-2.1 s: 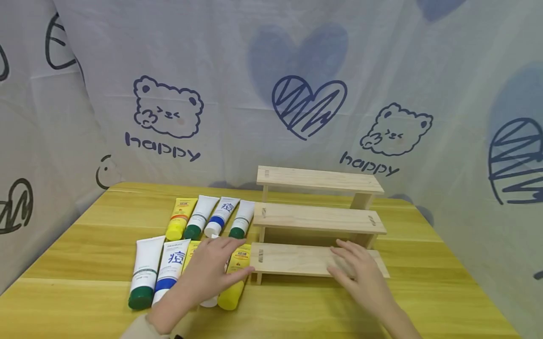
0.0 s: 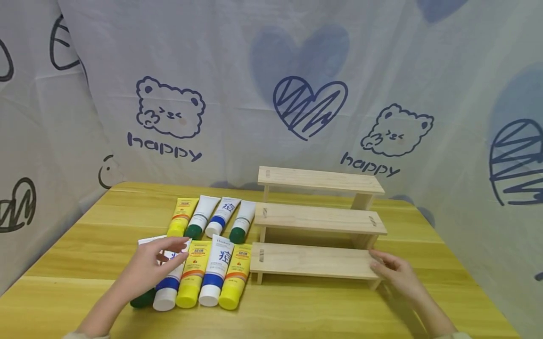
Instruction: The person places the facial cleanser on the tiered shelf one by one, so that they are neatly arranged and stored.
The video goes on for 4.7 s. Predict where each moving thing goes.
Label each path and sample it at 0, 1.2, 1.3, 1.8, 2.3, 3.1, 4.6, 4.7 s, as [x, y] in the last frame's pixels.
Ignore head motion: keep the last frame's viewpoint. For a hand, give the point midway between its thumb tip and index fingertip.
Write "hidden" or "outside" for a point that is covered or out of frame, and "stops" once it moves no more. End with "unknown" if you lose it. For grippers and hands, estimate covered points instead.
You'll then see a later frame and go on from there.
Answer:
white cleanser tube with green cap: [143, 294] [143, 294] [143, 294] [149, 270] [148, 271] [146, 269] [156, 246] [159, 244]
left hand: [193, 243] [157, 246] [157, 247] [160, 251] [162, 252] [163, 253] [169, 230] [173, 228]

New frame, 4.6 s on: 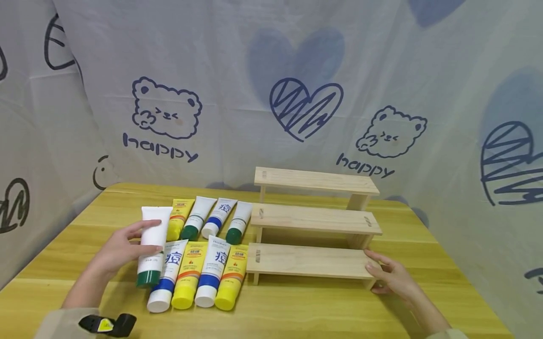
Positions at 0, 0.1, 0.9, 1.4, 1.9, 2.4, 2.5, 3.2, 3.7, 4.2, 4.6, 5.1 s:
white cleanser tube with green cap: [153, 245] [156, 243] [190, 230] [212, 221] [236, 219] [254, 212] [260, 209] [301, 187] [325, 177] [327, 158] [326, 153] [331, 153]
left hand: [165, 231] [168, 229] [199, 217] [219, 209] [241, 205] [257, 200] [261, 194] [296, 176] [320, 168] [324, 157] stops

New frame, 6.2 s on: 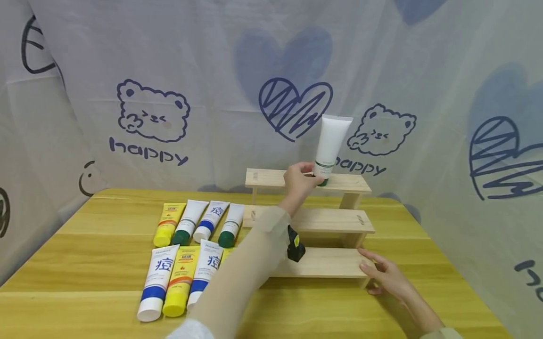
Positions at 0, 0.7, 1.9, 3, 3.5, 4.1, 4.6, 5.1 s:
white cleanser tube with green cap: [329, 150] [346, 148] [351, 149] stops
left hand: [315, 172] [333, 173] [326, 173] [297, 194] [271, 208] [240, 219] [207, 226] [172, 236]

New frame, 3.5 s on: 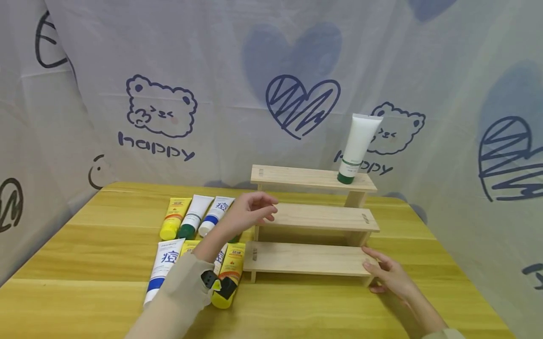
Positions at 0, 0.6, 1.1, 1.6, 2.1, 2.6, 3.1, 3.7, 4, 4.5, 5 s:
white cleanser tube with blue band: [164, 268] [164, 268] [164, 268] [164, 268] [164, 268] [164, 268] [161, 273] [161, 274] [159, 274] [158, 272] [153, 264]
left hand: [275, 205] [244, 215] [212, 221] [178, 230] [170, 246] [172, 251] [176, 254] [175, 254] [176, 255] [175, 254] [172, 245]

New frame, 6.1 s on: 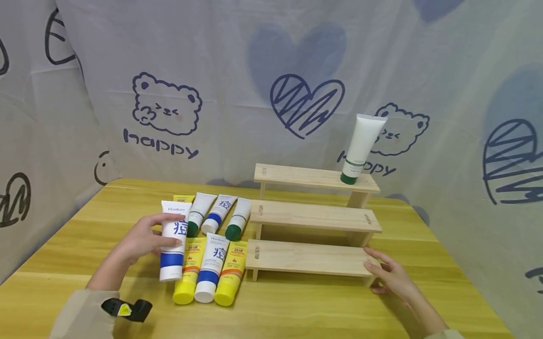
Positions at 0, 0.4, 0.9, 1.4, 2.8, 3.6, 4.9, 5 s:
white cleanser tube with blue band: [173, 239] [190, 228] [211, 217] [227, 208] [278, 169] [306, 141] [319, 146] [319, 146]
left hand: [186, 226] [199, 216] [218, 208] [235, 198] [283, 164] [309, 140] [310, 150] [307, 150]

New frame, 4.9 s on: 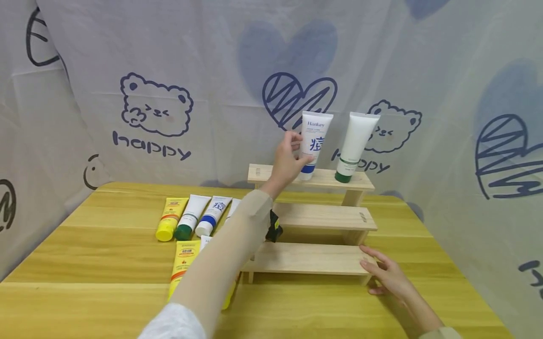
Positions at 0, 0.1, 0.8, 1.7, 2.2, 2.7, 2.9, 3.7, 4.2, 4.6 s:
left hand: [304, 149] [301, 149] [304, 158] [305, 161] [301, 165] [297, 170] [294, 175] [271, 190] [248, 201] [230, 208]

